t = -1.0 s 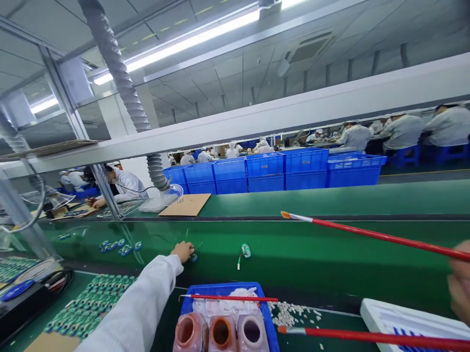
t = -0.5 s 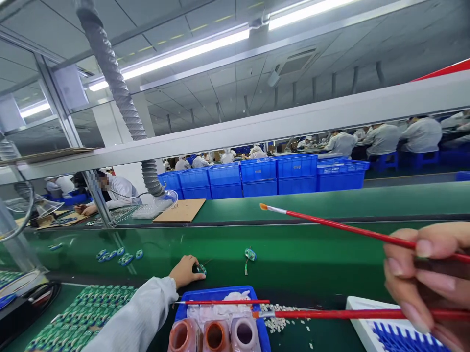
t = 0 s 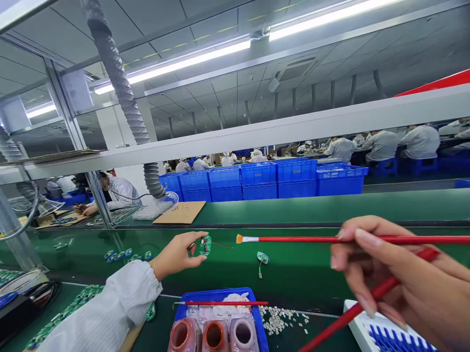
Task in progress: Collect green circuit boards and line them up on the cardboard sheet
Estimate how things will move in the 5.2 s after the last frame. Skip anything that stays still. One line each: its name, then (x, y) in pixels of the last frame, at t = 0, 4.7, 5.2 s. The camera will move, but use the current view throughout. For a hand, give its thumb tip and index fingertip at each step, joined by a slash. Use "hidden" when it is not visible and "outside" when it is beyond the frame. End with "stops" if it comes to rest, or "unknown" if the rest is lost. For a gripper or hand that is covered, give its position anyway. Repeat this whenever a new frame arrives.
red paintbrush with orange tip: (352, 240) hidden outside
red paintbrush with brown tip: (367, 301) outside outside
small green circuit board: (205, 245) (150, 310) (150, 310)
left hand: (201, 255)/(207, 235) outside (226, 287)/(227, 294)

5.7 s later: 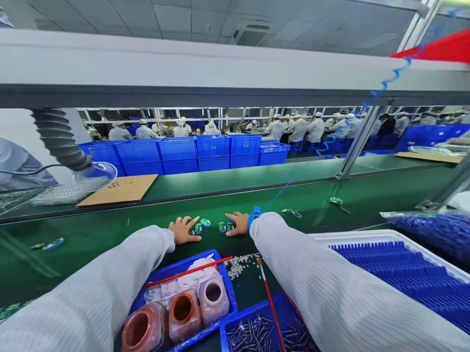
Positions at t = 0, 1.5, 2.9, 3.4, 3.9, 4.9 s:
bunch of green circuit boards: (198, 228) (183, 217) (191, 204) outside outside outside
bunch of green circuit boards: (227, 227) (259, 226) (264, 225) (256, 222) (245, 218) outside
left hand: (200, 238)/(199, 220) (186, 220)/(187, 214) (195, 210)/(191, 204) outside outside outside
right hand: (228, 234)/(227, 217) (254, 228)/(251, 220) (258, 226)/(254, 218) unknown

